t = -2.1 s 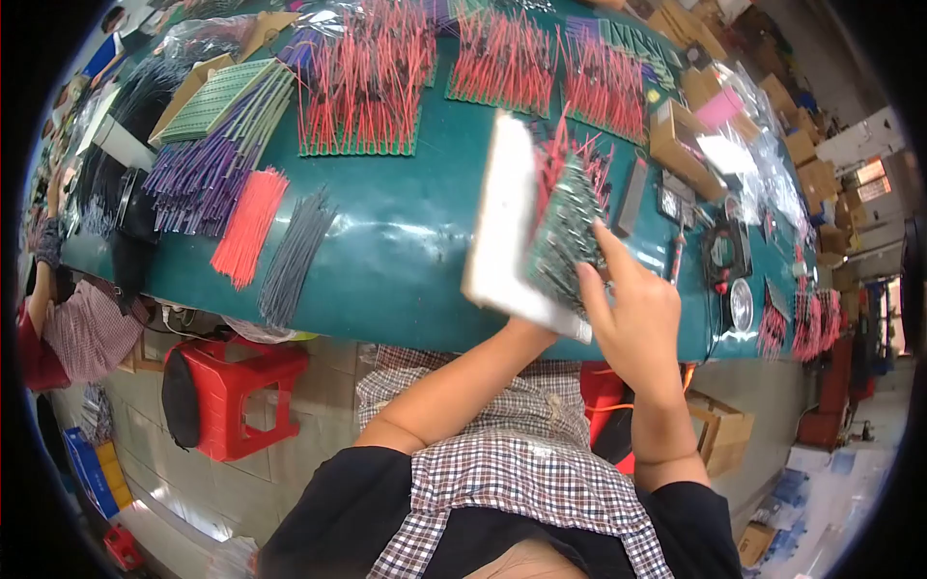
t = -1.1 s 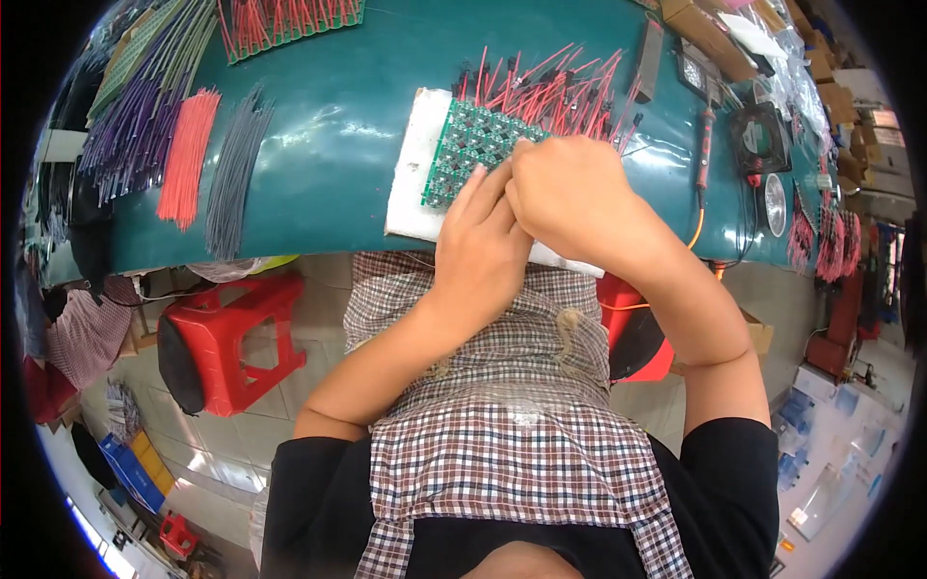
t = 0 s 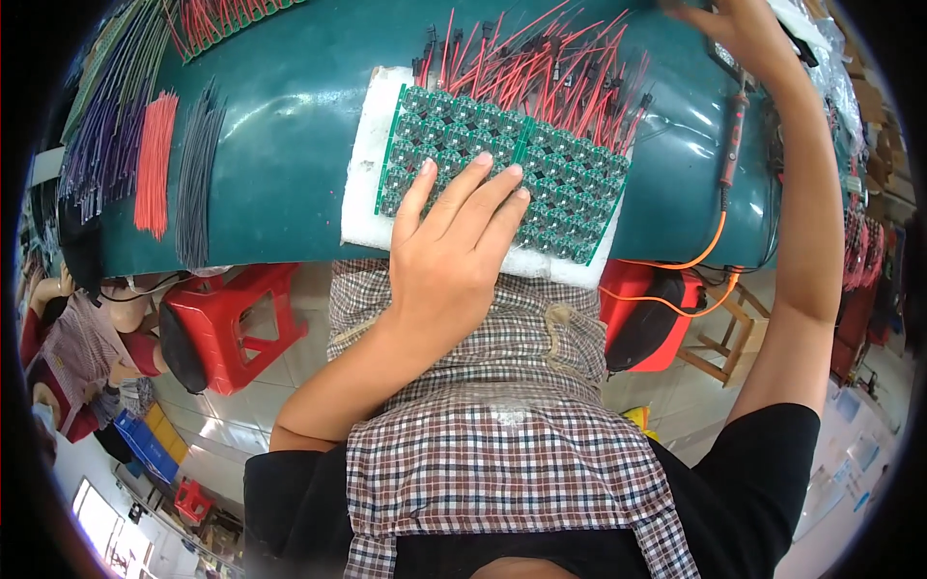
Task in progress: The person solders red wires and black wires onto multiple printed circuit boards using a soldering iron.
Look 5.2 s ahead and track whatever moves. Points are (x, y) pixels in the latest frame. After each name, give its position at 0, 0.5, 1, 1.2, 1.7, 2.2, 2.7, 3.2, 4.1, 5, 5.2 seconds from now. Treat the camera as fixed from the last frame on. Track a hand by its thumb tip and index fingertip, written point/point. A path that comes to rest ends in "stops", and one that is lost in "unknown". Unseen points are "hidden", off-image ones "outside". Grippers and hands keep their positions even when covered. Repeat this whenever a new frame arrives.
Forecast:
green circuit board panel with red wires: (504, 172) (508, 169) (503, 166) (502, 167) (499, 158) (481, 172) stops
dark rectangular metal block: (678, 6) (546, 86) (544, 83) (544, 84) (540, 81) (540, 81) (540, 81) (540, 81) (540, 81) hidden hidden
gray soldering iron with orange cord: (734, 130) (734, 130) (734, 130) (734, 130) (734, 130) (734, 130) (734, 130) (734, 130) (755, 200) (646, 340) (649, 330)
thin silver solder wire: hidden hidden hidden hidden hidden hidden (555, 314) (563, 324) (517, 270) (560, 247) (561, 244)
left hand: (495, 231)/(514, 197) (495, 228)/(523, 194) (501, 225)/(519, 189) (499, 222)/(517, 187) (499, 219)/(518, 187) (521, 274)/(551, 242) (541, 317)/(554, 302) (557, 337)/(550, 328) (501, 279)/(500, 274) (538, 253)/(543, 252) (539, 251)/(543, 250)
right hand: (683, 15)/outside (563, 82)/(545, 72) (560, 77)/(538, 67) (559, 77)/(534, 66) (538, 259)/(538, 244) (555, 323)/(570, 309) (566, 333)/(581, 317) (593, 329)/(592, 314) (739, 153)/(752, 141) (624, 312)/(652, 314) (629, 301)/(654, 303)

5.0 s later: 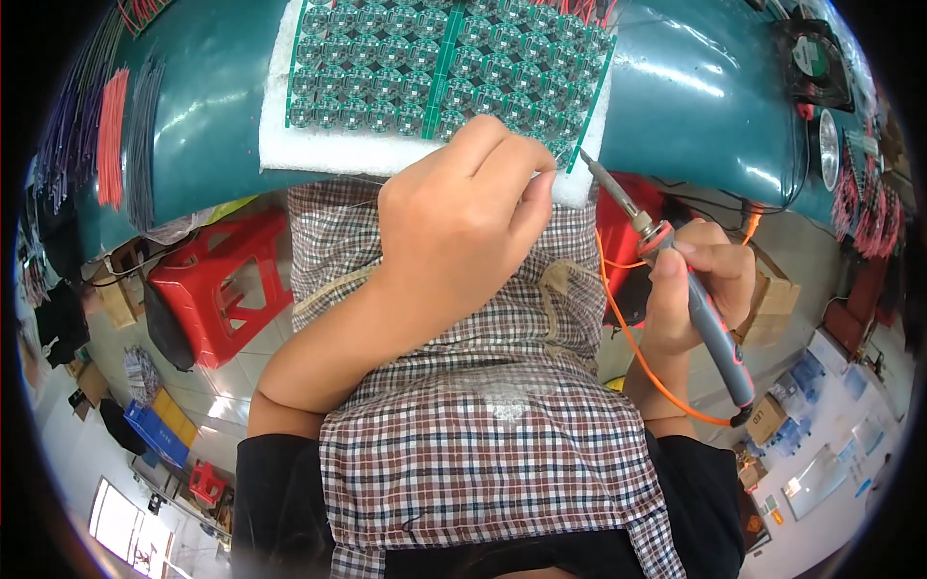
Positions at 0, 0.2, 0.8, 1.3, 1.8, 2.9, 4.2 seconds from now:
gray soldering iron with orange cord: (690, 287) (692, 273) (685, 263) (687, 261) (687, 257) (709, 243) (712, 214)
thin silver solder wire: (562, 164) (564, 160) (561, 158) (568, 151) (569, 148) (580, 128) (580, 100)
left hand: (533, 174)/(540, 169) (535, 171)/(540, 166) (534, 176)/(537, 169) (539, 175)/(543, 168) (544, 167)/(553, 157) (551, 141)/(558, 134) (547, 113)/(556, 101)
right hand: (652, 251)/(688, 255) (658, 237)/(689, 242) (648, 235)/(681, 237) (656, 237)/(686, 237) (657, 235)/(686, 235) (677, 221)/(700, 222) (674, 194)/(703, 200)

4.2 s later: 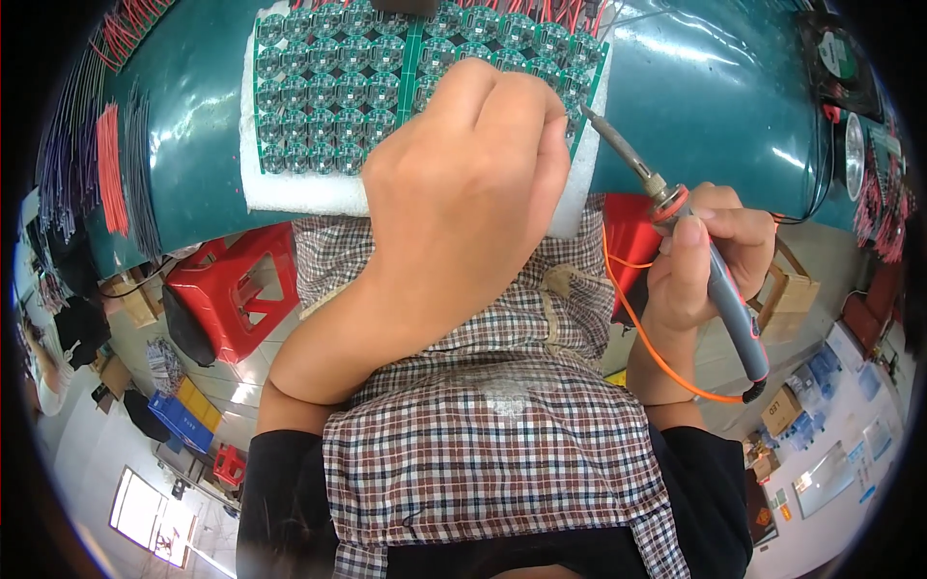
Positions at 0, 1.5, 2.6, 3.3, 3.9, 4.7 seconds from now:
gray soldering iron with orange cord: (705, 258) (714, 276) (718, 251) (723, 252) (741, 268) (717, 250)
thin silver solder wire: (572, 111) (564, 113) (576, 86) (581, 88) (568, 93) (554, 85)
left hand: (537, 126)/(545, 115) (527, 126)/(536, 113) (538, 103)/(547, 92) (544, 108)/(554, 92) (534, 108)/(543, 96) (514, 104)/(523, 88)
right hand: (675, 212)/(709, 218) (676, 233)/(715, 238) (688, 206)/(716, 207) (693, 209)/(727, 215) (716, 222)/(737, 224) (668, 189)/(716, 206)

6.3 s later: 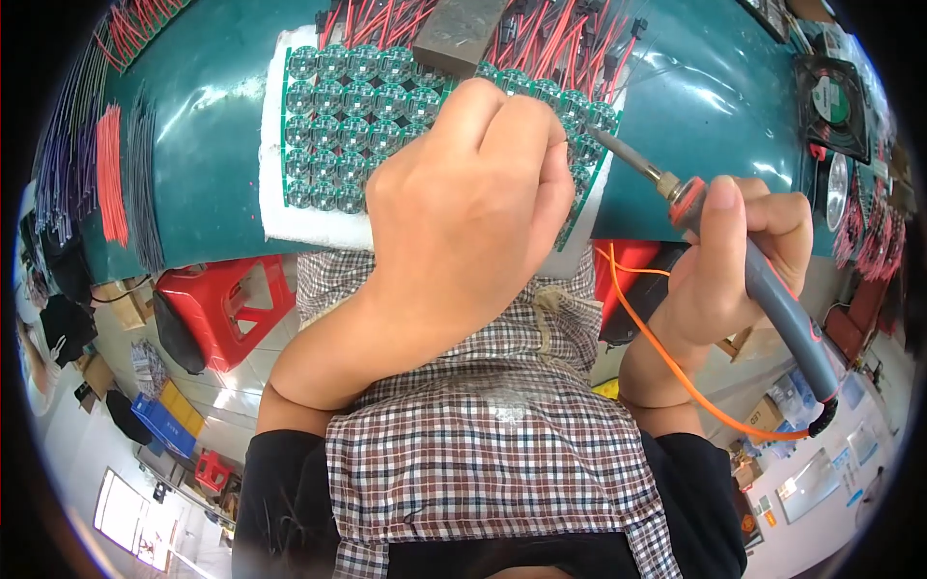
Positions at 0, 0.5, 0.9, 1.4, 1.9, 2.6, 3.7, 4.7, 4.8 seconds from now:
gray soldering iron with orange cord: (744, 258) (745, 248) (727, 296) (716, 285) (719, 287) (719, 283) (719, 308) (702, 313) (698, 310)
thin silver solder wire: (574, 135) (579, 133) (560, 168) (560, 163) (563, 161) (567, 162) (550, 186) stops
left hand: (539, 151)/(541, 145) (548, 146)/(553, 136) (522, 179)/(531, 170) (527, 181)/(536, 172) (534, 180)/(539, 171) (544, 173)/(549, 164) (518, 194)/(527, 187) (523, 202)/(527, 195) (523, 200)/(527, 194)
right hand: (706, 176)/(736, 224) (705, 166)/(734, 220) (698, 221)/(729, 266) (681, 209)/(713, 255) (691, 211)/(720, 257) (689, 206)/(716, 253) (703, 236)/(721, 284) (676, 243)/(704, 285) (671, 239)/(700, 281)

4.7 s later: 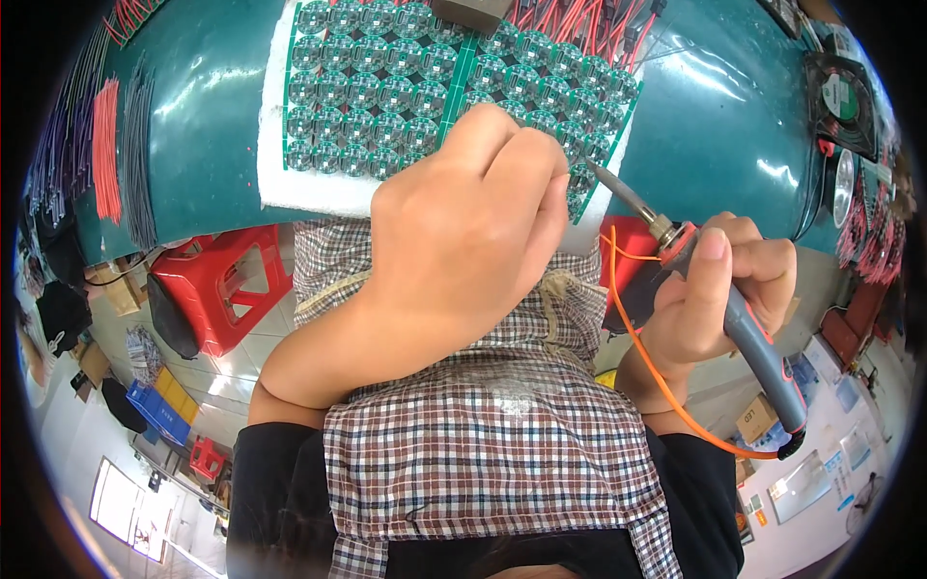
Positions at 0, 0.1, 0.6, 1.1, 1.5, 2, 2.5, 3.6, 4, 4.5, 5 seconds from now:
gray soldering iron with orange cord: (724, 298) (721, 296) (718, 291) (701, 316) (694, 314) (694, 315) (701, 317) (693, 330) (673, 326) (677, 332) (670, 322)
thin silver solder wire: (575, 166) (574, 163) (579, 162) (556, 193) (555, 188) (552, 189) (558, 185) (543, 206) stops
left hand: (542, 177)/(547, 169) (541, 175)/(547, 167) (552, 170)/(557, 162) (518, 200)/(524, 193) (532, 202)/(526, 197) (531, 207)/(524, 198) (533, 204)/(528, 196) (510, 222)/(512, 219) (517, 220)/(513, 218) (514, 215)/(520, 210) (519, 217)/(512, 213)
right hand: (700, 226)/(726, 270) (696, 221)/(721, 266) (691, 216)/(717, 258) (674, 250)/(697, 291) (668, 242)/(691, 285) (672, 243)/(693, 287) (671, 247)/(701, 283) (674, 267)/(691, 302) (641, 265)/(674, 296) (647, 271)/(674, 300) (650, 260)/(672, 295)

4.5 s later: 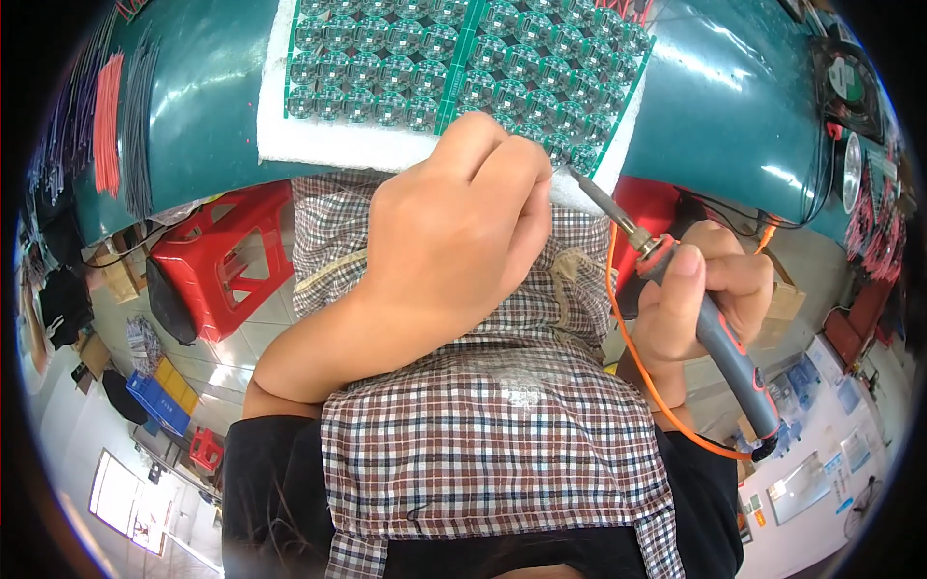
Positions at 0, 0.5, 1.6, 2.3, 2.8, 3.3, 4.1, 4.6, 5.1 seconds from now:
gray soldering iron with orange cord: (702, 308) (695, 298) (707, 304) (703, 299) (689, 305) (685, 301) (686, 300) (707, 299) (702, 277)
thin silver solder wire: (558, 171) (555, 170) hidden (535, 166) (536, 163) (537, 161) (544, 159) (547, 150) (553, 134)
right hand: (670, 242)/(698, 275) (674, 231)/(695, 270) (684, 236)/(704, 275) (682, 235)/(699, 270) (656, 237)/(689, 271) (638, 232)/(685, 262) (659, 229)/(684, 264) (689, 232)/(705, 269) (664, 204)/(705, 239)

